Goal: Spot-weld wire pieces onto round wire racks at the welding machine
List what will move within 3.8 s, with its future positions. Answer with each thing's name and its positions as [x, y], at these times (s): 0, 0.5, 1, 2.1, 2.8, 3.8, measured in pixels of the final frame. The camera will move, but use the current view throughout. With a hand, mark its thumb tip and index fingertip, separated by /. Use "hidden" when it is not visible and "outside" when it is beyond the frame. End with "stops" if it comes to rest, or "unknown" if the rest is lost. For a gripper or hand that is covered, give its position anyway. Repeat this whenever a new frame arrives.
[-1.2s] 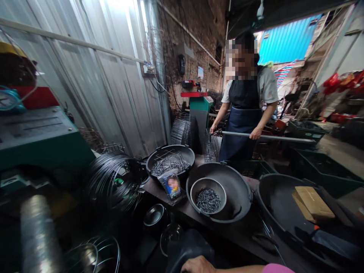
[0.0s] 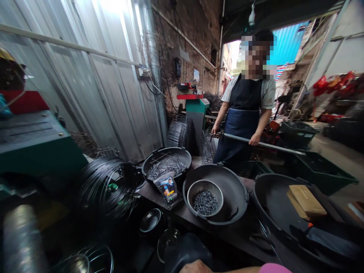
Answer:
round wire rack: [88, 264] [88, 264] [88, 264] outside outside outside
right hand: outside outside [183, 258]/[181, 260] [174, 251]/[175, 251] outside outside

